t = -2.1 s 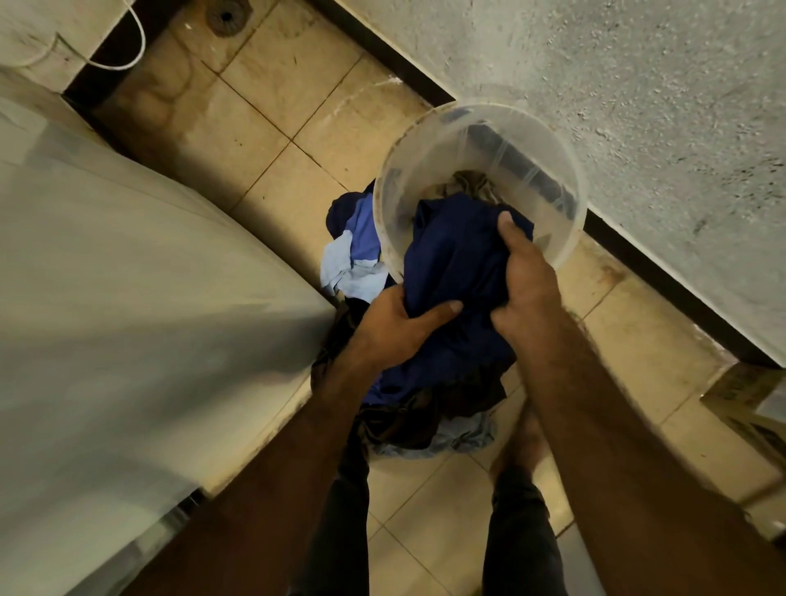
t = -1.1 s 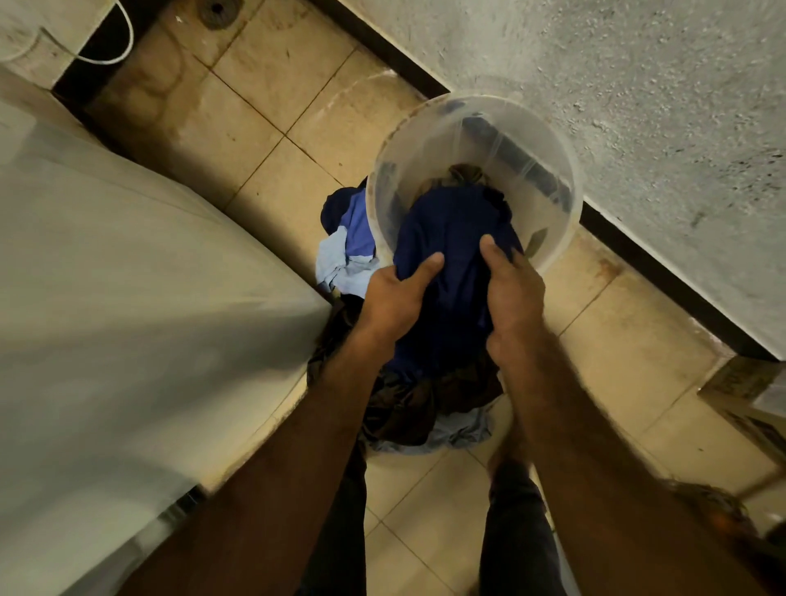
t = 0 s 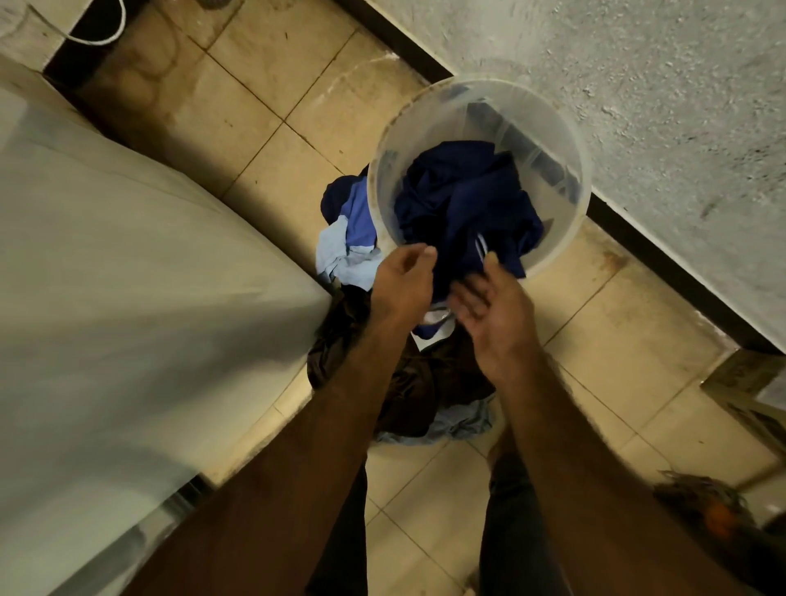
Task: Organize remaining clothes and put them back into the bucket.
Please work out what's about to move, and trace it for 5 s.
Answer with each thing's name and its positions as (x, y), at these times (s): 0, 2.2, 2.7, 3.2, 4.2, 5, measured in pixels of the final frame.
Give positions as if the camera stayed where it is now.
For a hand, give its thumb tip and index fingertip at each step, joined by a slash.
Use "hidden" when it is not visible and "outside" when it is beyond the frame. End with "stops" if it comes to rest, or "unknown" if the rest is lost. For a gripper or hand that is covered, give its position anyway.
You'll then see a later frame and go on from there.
navy blue garment: (467, 215) (527, 194) stops
dark brown garment with white piece: (418, 381) (409, 315) (430, 320) (452, 295) (450, 270) (475, 263)
left hand: (425, 257)/(431, 264) (408, 309)/(404, 295) (438, 242)/(454, 245) (468, 177)/(475, 188) (470, 181)/(463, 195) (476, 206)/(482, 223)
right hand: (489, 256)/(478, 257) (420, 366)/(414, 331) (504, 222)/(487, 226) (476, 272)/(482, 250) (462, 253)/(467, 236) (520, 210)/(517, 224)

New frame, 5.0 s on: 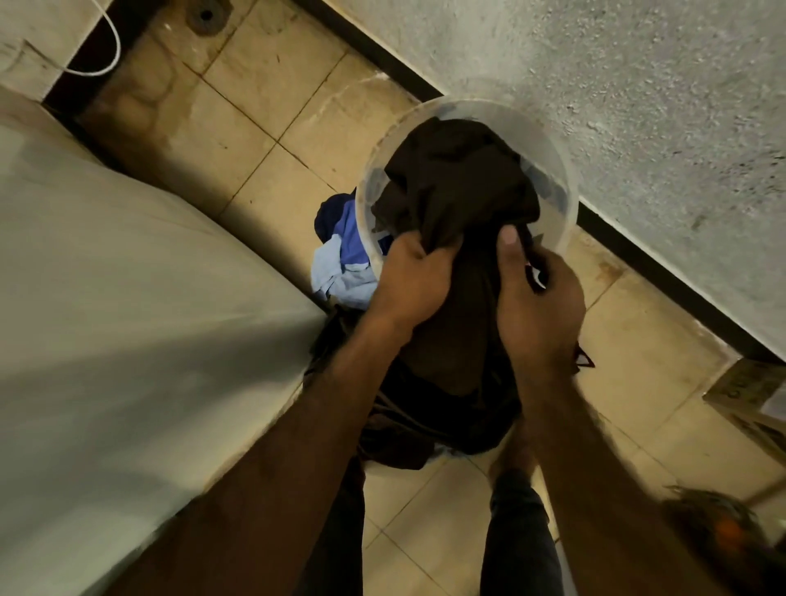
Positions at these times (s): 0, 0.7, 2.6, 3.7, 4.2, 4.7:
dark brown garment with white piece: (457, 289) (453, 280) (461, 259) (456, 209) (453, 226) (457, 208)
left hand: (459, 229)/(465, 246) (465, 289)/(459, 272) (440, 284)/(459, 291) (449, 235)/(440, 235) unknown
right hand: (500, 235)/(500, 247) (479, 196)/(492, 195) (458, 204)/(469, 231) (443, 228)/(433, 258) (453, 216)/(469, 225) (432, 289)/(473, 239)

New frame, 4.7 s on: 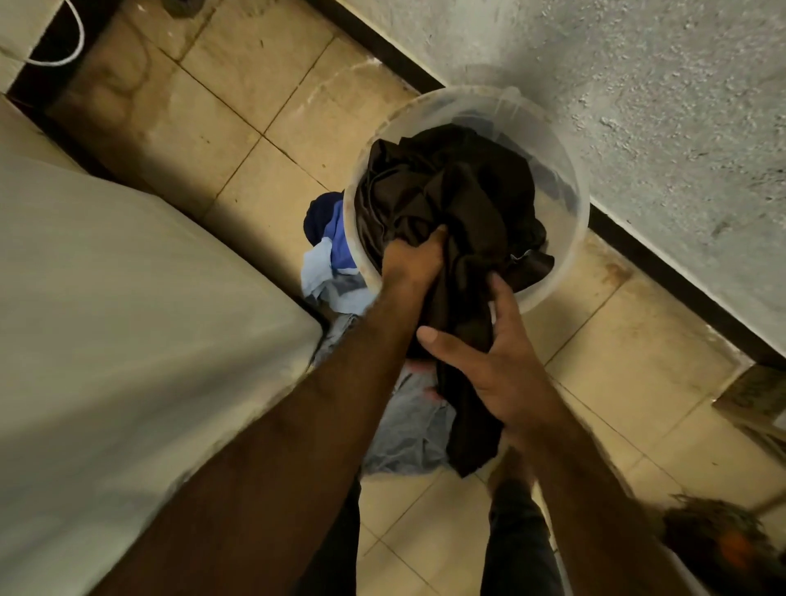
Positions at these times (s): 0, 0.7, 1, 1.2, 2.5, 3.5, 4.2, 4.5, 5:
dark brown garment with white piece: (454, 234) (440, 210) (442, 215) (441, 214) (390, 216) stops
large gray garment: (405, 424) (405, 424) (405, 424) (405, 424) (412, 397) (429, 332) (440, 313) (446, 300) (460, 263)
left hand: (446, 226)/(426, 241) (443, 278)/(439, 250) (440, 290)/(435, 278) (450, 276)/(441, 269) (431, 367)/(439, 351) (425, 220)/(414, 243) (445, 238)/(439, 260) (444, 278)/(460, 286) (450, 218)/(443, 241)
right hand: (425, 327)/(472, 262) (447, 268)/(463, 236) (441, 273)/(453, 266) (449, 276)/(456, 270) (424, 382)/(454, 336) (431, 341)/(437, 323) (443, 306)/(430, 313) (475, 247)/(467, 256) (457, 319)/(456, 307)

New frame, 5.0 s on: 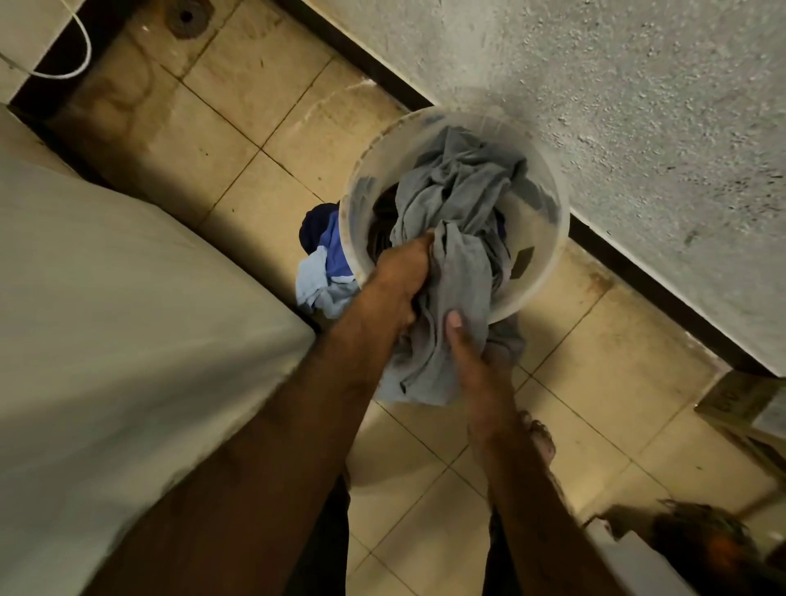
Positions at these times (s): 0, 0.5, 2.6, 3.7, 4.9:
large gray garment: (452, 264) (446, 272) (461, 209) (452, 224) (452, 194)
left hand: (443, 222)/(435, 245) (441, 297)/(442, 311) (431, 245)/(418, 230) (433, 267)/(423, 268) (412, 238)/(417, 219)
right hand: (450, 311)/(449, 300) (473, 222)/(470, 234) (476, 269)/(496, 256) (471, 269)/(477, 246) (435, 241)/(456, 193)

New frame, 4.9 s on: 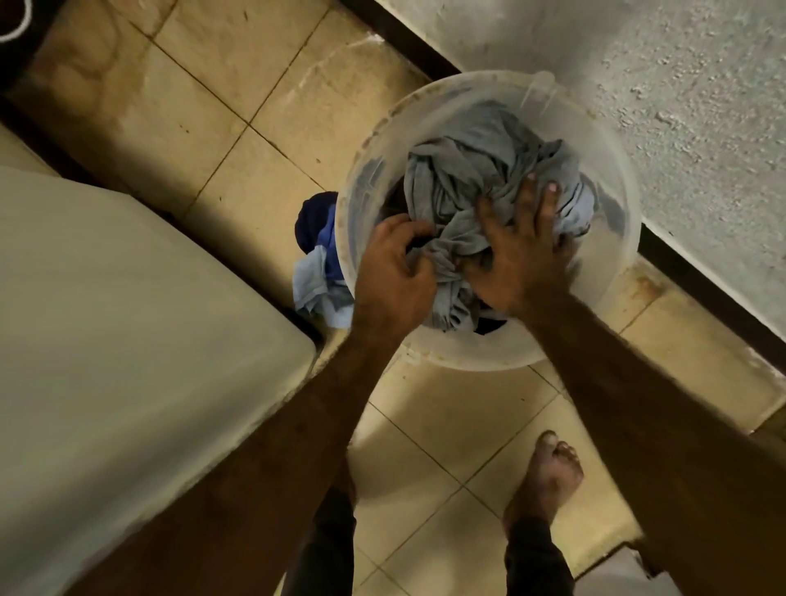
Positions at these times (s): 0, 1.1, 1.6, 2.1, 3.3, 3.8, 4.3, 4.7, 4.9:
large gray garment: (485, 203) (456, 195) (451, 203) (446, 210) (478, 318) stops
bunch of light blue, blue and navy clothes: (319, 258) (319, 258) (325, 255) (332, 253) (334, 371) (361, 406) (447, 387) (459, 389) (456, 378)
left hand: (428, 255)/(435, 229) (442, 246)/(439, 233) unknown
right hand: (457, 256)/(485, 192) (456, 270)/(466, 229) unknown

